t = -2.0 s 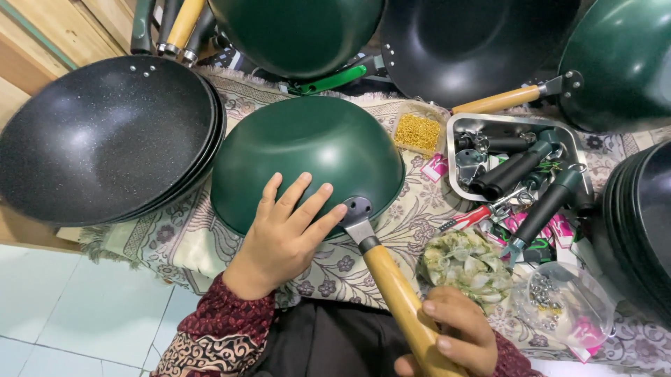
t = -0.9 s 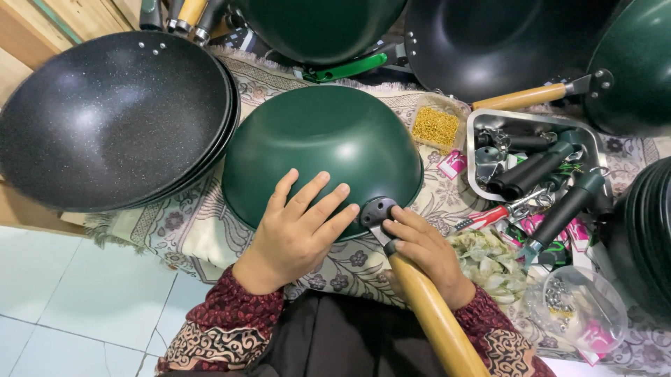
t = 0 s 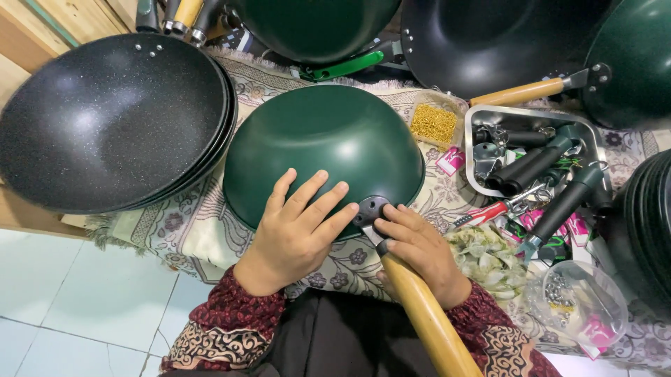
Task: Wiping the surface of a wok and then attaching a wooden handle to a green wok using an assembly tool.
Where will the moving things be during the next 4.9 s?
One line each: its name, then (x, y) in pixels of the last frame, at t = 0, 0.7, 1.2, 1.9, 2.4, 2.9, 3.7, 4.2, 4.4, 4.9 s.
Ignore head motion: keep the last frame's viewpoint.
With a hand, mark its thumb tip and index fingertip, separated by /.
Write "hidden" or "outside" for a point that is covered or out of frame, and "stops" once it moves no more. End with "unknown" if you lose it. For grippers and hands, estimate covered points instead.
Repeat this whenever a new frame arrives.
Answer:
green wok: (323, 158) (326, 159) (327, 160) (332, 156) (336, 156) (337, 155) (338, 156) stops
wooden handle with metal bracket: (421, 306) (421, 309) (418, 311) (420, 307) (428, 305) (440, 302) (436, 301) (436, 304) (435, 305) (437, 310)
left hand: (336, 219)/(353, 208) (338, 223)/(358, 215) (344, 225)/(361, 219) (360, 230)/(376, 222) (365, 228)/(375, 225) (357, 225)/(357, 228) (372, 222)/(377, 219) (367, 225)/(375, 220) (365, 225)/(374, 222) (369, 230)/(373, 225)
right hand: (377, 275)/(386, 247) (373, 278)/(384, 248) (385, 255)/(375, 242) (389, 253)/(377, 239) (395, 251)/(383, 237) (401, 246)/(391, 232) (391, 248)/(388, 230) (390, 250)/(387, 235) (391, 249)/(386, 236) (398, 252)/(389, 240)

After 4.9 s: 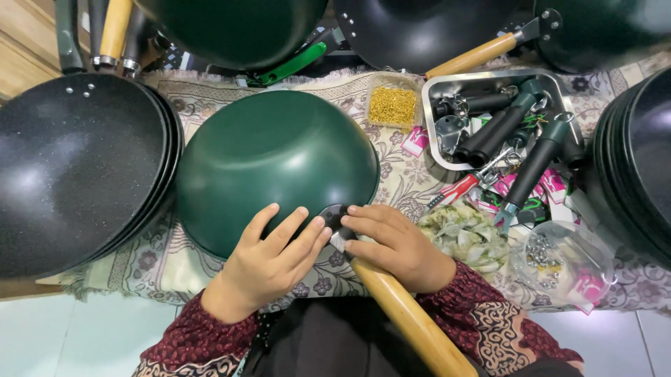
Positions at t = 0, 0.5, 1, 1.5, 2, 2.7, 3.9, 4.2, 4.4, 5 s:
green wok: (277, 171) (283, 175) (294, 180) (299, 178) (294, 175) (275, 183) (268, 185) (270, 189) (266, 189) (262, 186)
wooden handle with metal bracket: (402, 308) (396, 306) (385, 305) (381, 303) (386, 301) (393, 312) (396, 316) (382, 330) (378, 329) (371, 323)
left hand: (320, 239)/(325, 232) (321, 250)/(331, 236) (314, 259)/(326, 235) (307, 262)/(322, 235) (313, 253)/(327, 233) (315, 253)/(323, 244) (314, 254)/(319, 246) (309, 268)/(317, 263) (307, 266)/(313, 261) (303, 264)/(307, 260)
right hand: (357, 254)/(345, 243) (372, 267)/(370, 244) (452, 277)/(454, 260) (548, 259)/(542, 252) (537, 251)/(533, 259) (536, 249)/(538, 265) (369, 250)/(367, 242) (332, 236)/(325, 233) (325, 238)/(319, 235) (359, 241)/(353, 238)

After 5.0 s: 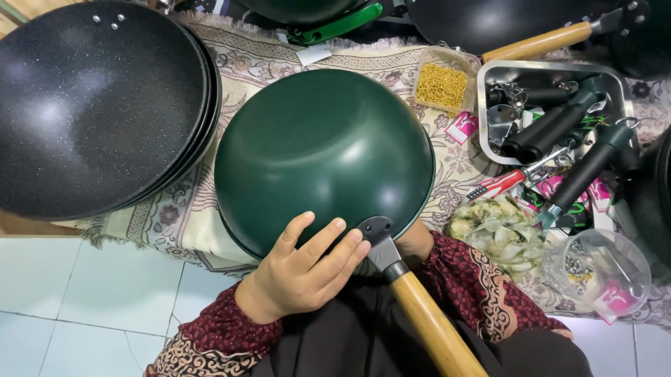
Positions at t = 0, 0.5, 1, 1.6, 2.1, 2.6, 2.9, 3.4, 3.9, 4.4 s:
right hand: (387, 226)/(381, 222) (390, 237)/(384, 233) (391, 241)/(383, 235) (394, 240)/(384, 233) (396, 243)/(385, 236) (399, 246)/(386, 238) (401, 246)/(387, 238) (405, 248)/(388, 239) (389, 232)/(364, 219) (379, 223)/(365, 218)

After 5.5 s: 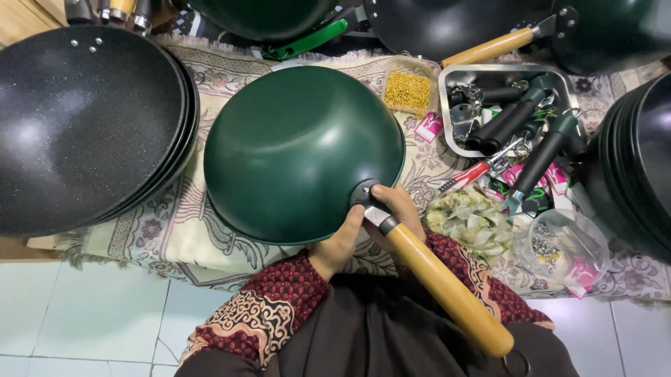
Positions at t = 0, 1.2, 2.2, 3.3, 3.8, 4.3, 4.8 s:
green wok: (304, 155) (298, 125) (290, 122) (284, 127) (279, 122) (270, 125) (269, 128)
wooden handle with metal bracket: (436, 276) (422, 230) (409, 233) (400, 240) (384, 238) (373, 241) (371, 243)
left hand: (364, 205)/(354, 184) (357, 165)/(348, 150) (349, 166)/(334, 149) (339, 178)/(326, 162) (335, 181)/(336, 167) (323, 182)/(317, 169) (318, 182)/(312, 172)
right hand: (369, 204)/(369, 202) (366, 156)/(365, 139) (394, 169)/(381, 172) (389, 228)/(389, 194) (419, 227)/(415, 211) (437, 236)/(434, 222) (509, 238)/(512, 229)

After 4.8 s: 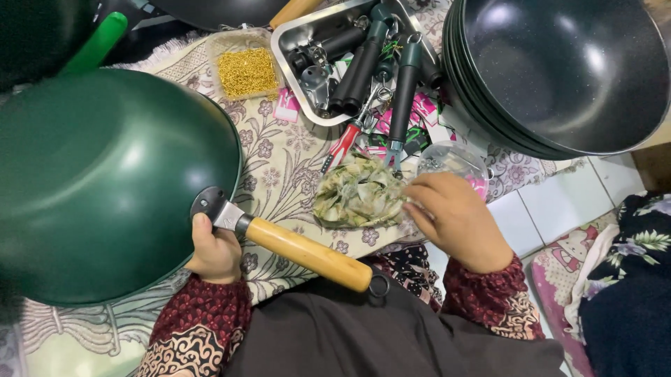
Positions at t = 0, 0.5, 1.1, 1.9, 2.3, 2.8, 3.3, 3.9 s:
wooden handle with metal bracket: (294, 248) (295, 246) (299, 246) (308, 249) (307, 253) (308, 256) (315, 231) (310, 233)
round clear plastic tub of screws: (453, 168) (450, 173) (435, 163) (267, 147) (248, 143) stops
left hand: (206, 215)/(193, 208) (204, 214)/(184, 206) (202, 215)/(205, 209) (220, 207)/(194, 198) (218, 209)/(188, 200) (205, 214)/(172, 207) (200, 198)/(175, 182) (201, 203)/(160, 191)
right hand: (403, 206)/(402, 195) (420, 209)/(427, 196) (426, 197)/(439, 200) (292, 178)/(303, 180) (279, 237)/(260, 211) (252, 252)/(231, 244) (232, 241)/(218, 228) (247, 232)/(230, 221)

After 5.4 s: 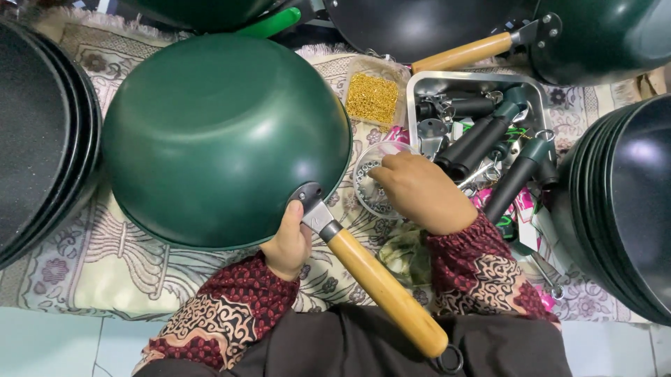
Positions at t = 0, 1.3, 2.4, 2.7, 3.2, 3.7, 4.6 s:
left hand: (293, 206)/(270, 188) (293, 205)/(267, 184) (300, 197)/(272, 170) (298, 196)/(275, 170) stops
right hand: (382, 178)/(386, 183) (378, 182)/(373, 179) (310, 191)/(307, 191) (303, 195)/(301, 194) (302, 199)/(304, 197) (307, 193)/(301, 193) (309, 198)/(301, 197)

